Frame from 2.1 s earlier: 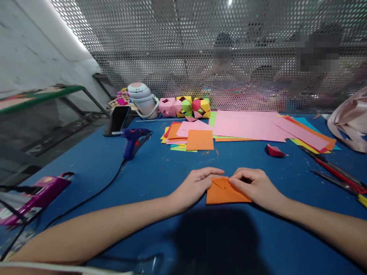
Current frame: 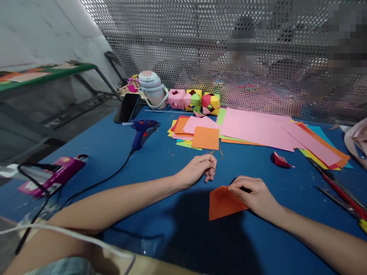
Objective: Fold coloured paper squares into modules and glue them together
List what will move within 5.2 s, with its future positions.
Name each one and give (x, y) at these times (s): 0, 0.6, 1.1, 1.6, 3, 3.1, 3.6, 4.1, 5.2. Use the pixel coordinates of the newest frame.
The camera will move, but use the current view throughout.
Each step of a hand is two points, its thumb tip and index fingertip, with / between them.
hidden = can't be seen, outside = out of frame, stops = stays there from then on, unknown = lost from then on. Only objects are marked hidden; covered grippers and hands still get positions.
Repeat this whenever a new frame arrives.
folded orange paper: (225, 202) (225, 199) (226, 193) (225, 186) (226, 177) (228, 176) (229, 178) (228, 180) (228, 174)
left hand: (215, 166)/(214, 169) (226, 189)/(225, 189) (226, 185)/(221, 185) (222, 178)/(216, 177) (219, 173)/(215, 170) (221, 173)/(217, 170) (228, 169)/(224, 169) (226, 171)/(219, 173) (220, 172)/(227, 173)
right hand: (230, 187)/(229, 195) (230, 186)/(229, 190) (244, 177)/(243, 184) (239, 180)/(239, 178) (240, 170)/(238, 166) (236, 168)/(235, 163) (235, 169)/(232, 171) (237, 169)/(234, 171) (250, 165)/(238, 164)

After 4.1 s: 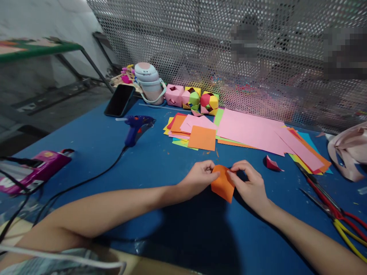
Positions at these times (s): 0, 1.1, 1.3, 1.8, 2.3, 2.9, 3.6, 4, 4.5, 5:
folded orange paper: (223, 183) (224, 178) (224, 184) (223, 185) (222, 188) (224, 190) (222, 189) (223, 190) (224, 192) (223, 185)
left hand: (221, 173)/(215, 175) (217, 175)/(223, 176) (220, 173)/(222, 176) (220, 174)/(218, 176) (218, 176)/(218, 178) (221, 179)/(218, 179) (217, 178)/(216, 179) (218, 179)/(216, 180) (223, 182)/(218, 180) (218, 173)/(220, 177)
right hand: (233, 173)/(230, 174) (245, 170)/(234, 168) (235, 177)/(228, 172) (235, 168)/(224, 171) (222, 176)/(222, 175) (221, 176)/(225, 177) (223, 174)/(223, 177) (224, 174)/(224, 179) (226, 176)/(225, 181) (226, 176)/(222, 178)

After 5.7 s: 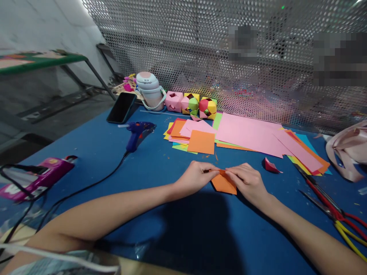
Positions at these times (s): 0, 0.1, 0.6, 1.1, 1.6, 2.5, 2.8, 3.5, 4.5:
folded orange paper: (224, 183) (223, 182) (224, 183) (221, 172) (219, 178) stops
left hand: (218, 171)/(222, 173) (217, 171)/(221, 174) (218, 175)/(215, 179) (218, 170)/(214, 170) (221, 173)/(218, 173) (218, 175)/(213, 177) (219, 175)/(216, 177) (221, 178)/(220, 181) (219, 174)/(219, 178)
right hand: (228, 174)/(225, 174) (228, 174)/(225, 174) (231, 173)/(228, 174) (227, 172)/(229, 166) (229, 178)/(226, 177) (228, 179)/(223, 181) (225, 176)/(223, 174) (223, 176)/(222, 177) (225, 175)/(224, 180)

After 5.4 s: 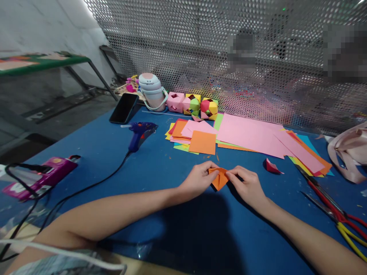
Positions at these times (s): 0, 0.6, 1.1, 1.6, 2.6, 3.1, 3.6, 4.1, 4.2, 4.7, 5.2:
folded orange paper: (218, 179) (220, 176) (221, 180) (221, 180) (221, 181) (221, 185) (220, 187) (220, 187) (219, 187) (220, 189) (221, 192)
left hand: (220, 171)/(221, 173) (219, 167)/(223, 166) (222, 168)/(226, 174) (223, 169)/(227, 174) (222, 171)/(224, 178) (222, 172)/(225, 180) (221, 175)/(223, 180) (222, 175)/(222, 179) (222, 175)/(222, 180) (222, 177)/(223, 182) (224, 180)/(224, 185)

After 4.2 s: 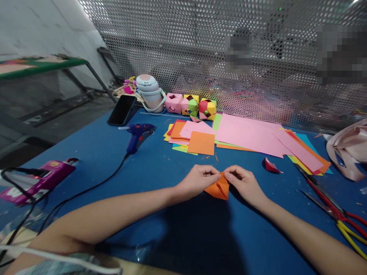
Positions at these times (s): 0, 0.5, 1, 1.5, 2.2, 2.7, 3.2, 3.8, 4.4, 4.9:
folded orange paper: (218, 188) (219, 190) (220, 193) (217, 182) (218, 177) (217, 176) (217, 180) (218, 181) stops
left hand: (221, 176)/(221, 180) (221, 177)/(222, 182) (223, 181)/(223, 185) (219, 172)/(219, 175) (220, 168)/(220, 168) (219, 167)/(216, 168) (222, 176)/(220, 174) (222, 177)/(221, 176) (220, 172)/(225, 175) (220, 173)/(225, 172)
right hand: (225, 174)/(223, 177) (225, 176)/(223, 179) (226, 178)/(225, 183) (224, 176)/(223, 180) (224, 173)/(223, 169) (225, 171)/(223, 174) (226, 174)/(225, 179) (224, 175)/(223, 180) (225, 175)/(224, 181) (226, 176)/(226, 183)

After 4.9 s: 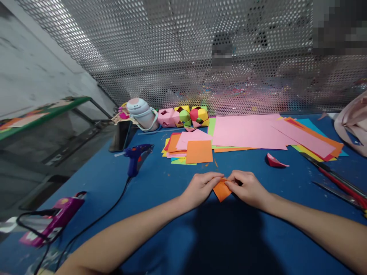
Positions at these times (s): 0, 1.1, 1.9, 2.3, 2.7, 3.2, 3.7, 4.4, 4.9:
folded orange paper: (222, 189) (222, 181) (221, 185) (224, 188) (224, 188) (223, 190) (222, 191) (224, 193) (224, 195)
left hand: (221, 179)/(226, 177) (215, 178)/(222, 171) (219, 173)/(223, 176) (219, 174)/(227, 180) (221, 176)/(228, 180) (222, 176)/(226, 182) (220, 176)/(224, 182) (220, 178)/(224, 183) (222, 179)/(223, 186)
right hand: (227, 181)/(230, 188) (229, 174)/(227, 179) (225, 173)/(221, 175) (225, 173)/(224, 178) (225, 174)/(224, 178) (225, 176)/(223, 180) (225, 177)/(222, 180) (225, 177)/(223, 181) (225, 179)/(223, 184)

